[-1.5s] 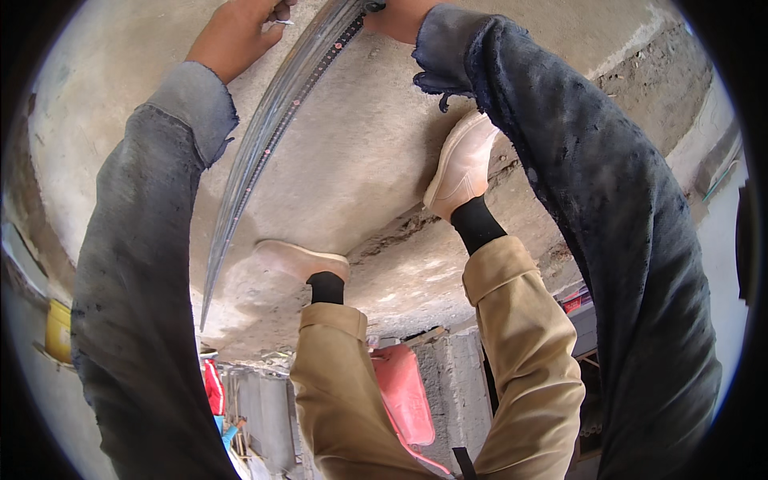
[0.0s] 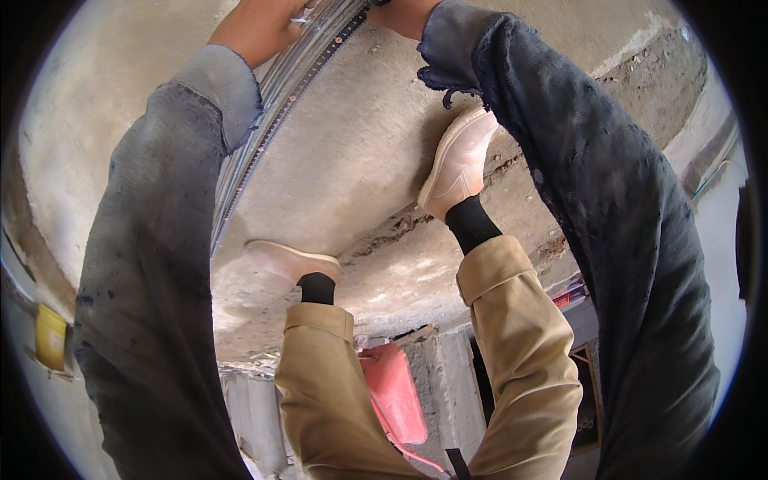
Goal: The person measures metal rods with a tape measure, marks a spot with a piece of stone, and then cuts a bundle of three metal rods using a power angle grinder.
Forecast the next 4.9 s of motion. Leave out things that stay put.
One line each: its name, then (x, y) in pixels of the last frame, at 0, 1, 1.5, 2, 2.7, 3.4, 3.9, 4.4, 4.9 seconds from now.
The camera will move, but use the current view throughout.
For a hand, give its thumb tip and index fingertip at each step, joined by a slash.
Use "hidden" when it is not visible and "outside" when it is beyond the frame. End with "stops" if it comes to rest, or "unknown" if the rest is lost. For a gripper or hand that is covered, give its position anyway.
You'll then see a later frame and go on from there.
round black tape measure: (379, 2) outside outside (436, 148) (344, 338) (355, 326) (342, 320) (366, 310) (369, 308)
small white marking stone: (299, 19) (303, 25) (343, 113) (387, 215) hidden hidden hidden (364, 34) (349, 18)
left hand: (311, 21)/(313, 5) (301, 28)/(289, 22) (320, 45)/(315, 43) (387, 222)/(388, 209) (379, 339)/(369, 317) (330, 324)/(354, 307) (340, 322)/(336, 300) (360, 320)/(362, 303) (362, 318)/(364, 298)
right hand: (387, 5)/outside (385, 6)/outside (386, 7)/outside (436, 161)/(434, 133) (346, 350)/(331, 334) (343, 320)/(355, 309) (332, 310)/(335, 299) (364, 41)/(376, 29) (350, 24)/(364, 14)

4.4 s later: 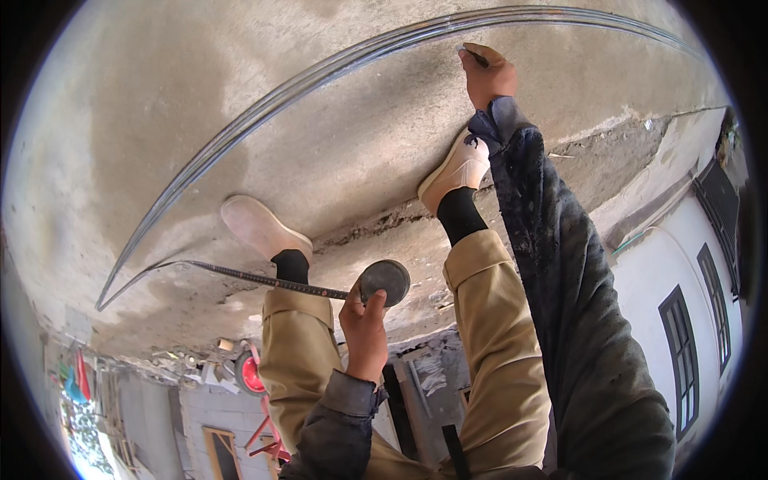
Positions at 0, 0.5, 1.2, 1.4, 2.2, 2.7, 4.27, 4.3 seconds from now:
round black tape measure: (384, 283) (389, 281) (387, 279) (385, 282) outside hidden (142, 476) (142, 473)
small white marking stone: (462, 48) (457, 31) (457, 86) (456, 101) hidden hidden hidden hidden
left hand: (380, 292)/(378, 276) (384, 289)/(380, 272) (383, 289)/(379, 271) (379, 290)/(378, 271) outside unknown
right hand: (463, 53)/(469, 49) (459, 36)/(466, 34) (459, 55)/(466, 53) (444, 103)/(451, 85) outside unknown

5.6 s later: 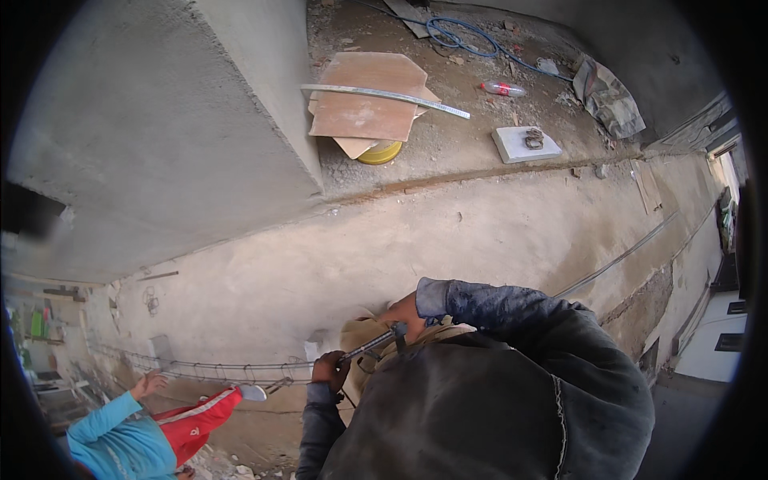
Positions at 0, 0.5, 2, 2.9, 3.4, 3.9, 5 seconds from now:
round black tape measure: (397, 330) (235, 282) hidden hidden hidden hidden hidden
left hand: (350, 361)/(346, 357) (235, 314)/(220, 307) (215, 323)/(225, 325) (169, 386)/(173, 387) (168, 392)/(172, 395) (166, 439)/(171, 440) outside
right hand: (412, 342)/(383, 327) (244, 288)/(223, 279) (148, 274)/(148, 272) (109, 324)/(111, 325) (114, 381)/(116, 382) (121, 372)/(124, 371) (141, 450)/(142, 449)

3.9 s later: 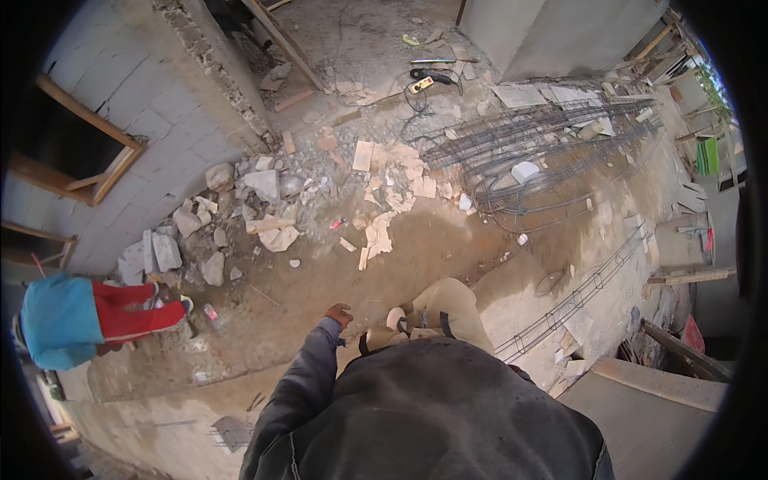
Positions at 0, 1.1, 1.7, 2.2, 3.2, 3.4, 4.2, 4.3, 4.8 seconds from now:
gray angle grinder: (432, 76) (432, 76) (432, 76) (428, 73) outside (399, 1) (463, 56) (440, 51) (381, 5)
left hand: (352, 318)/(350, 309) (379, 90)/(371, 103) (408, 66)/(398, 77) (455, 105)/(430, 112) (426, 1)/(420, 8) outside (466, 60)/(456, 70) (449, 54)/(432, 65) (406, 15)/(374, 15)
right hand: (498, 370)/(497, 365) (496, 140)/(495, 144) (483, 67)/(483, 71) (450, 81)/(449, 81) outside/(422, 5) (432, 5)/(422, 16) outside outside/(348, 3) outside/(313, 12)

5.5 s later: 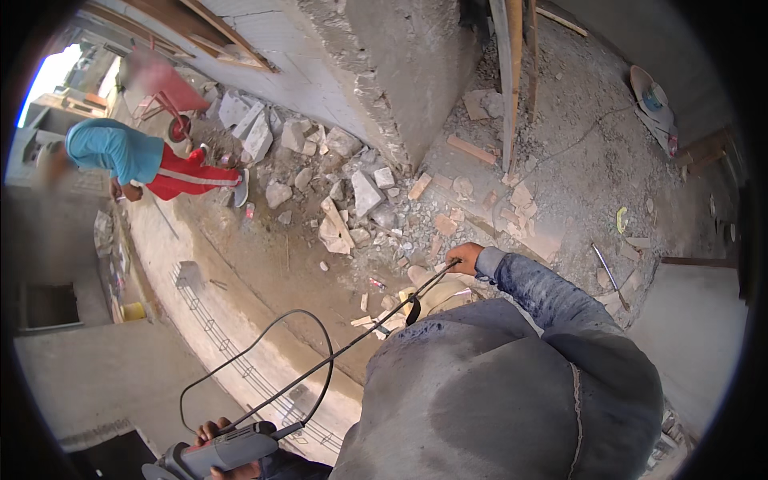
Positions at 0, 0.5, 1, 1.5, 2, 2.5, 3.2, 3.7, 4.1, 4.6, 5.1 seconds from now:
gray angle grinder: (226, 454) (178, 371) (184, 293) (138, 251) (125, 243) (127, 240) (122, 212) (114, 183) (116, 179) (114, 176) (111, 169)
yellow power strip: hidden (376, 198) (247, 216) (233, 192) (230, 174) (236, 170) (218, 166) (187, 130) (182, 137) (184, 151) (186, 163)
left hand: (220, 471)/(200, 442) (232, 390)/(213, 374) (196, 300)/(190, 291) (156, 257)/(155, 260) (144, 250)/(143, 255) (133, 239)/(135, 243) (127, 215)/(127, 217) (118, 186)/(118, 188) (119, 183)/(119, 184) (113, 177)/(114, 178) (111, 166)/(111, 168)
right hand: (449, 268)/(449, 264) (324, 224)/(338, 232) (231, 147)/(235, 159) (197, 158)/(201, 163) (201, 158)/(203, 154) (204, 157)/(204, 153) (178, 140)/(181, 138) (150, 124)/(153, 125) (142, 130)/(144, 132) (148, 135)/(150, 135) (141, 151)/(143, 149)

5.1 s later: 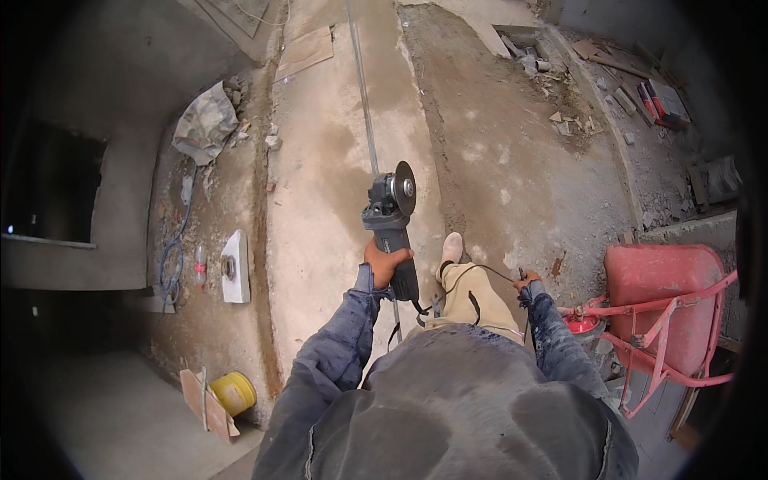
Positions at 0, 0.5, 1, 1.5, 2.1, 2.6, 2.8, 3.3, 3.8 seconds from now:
gray angle grinder: (390, 234) (405, 163) (466, 184) (470, 187) (442, 194) (447, 194) (446, 196) (448, 198) (446, 186)
yellow power strip: (535, 405) (513, 395) (513, 395) hidden hidden hidden hidden hidden hidden
left hand: (410, 249)/(401, 239) (412, 168)/(417, 174) (444, 203)/(441, 196) (379, 185)/(370, 183) (383, 187)/(378, 188) (382, 187)/(376, 188) (381, 189)/(376, 189) (382, 186)/(379, 188) (384, 197)/(380, 199)
right hand: (514, 283)/(519, 280) (486, 226)/(498, 223) (458, 206)/(467, 205) (464, 205)/(470, 201) (435, 207)/(442, 206) (441, 206)/(447, 206) (441, 209)/(446, 209) (443, 211)/(448, 211) (444, 200)/(448, 199)

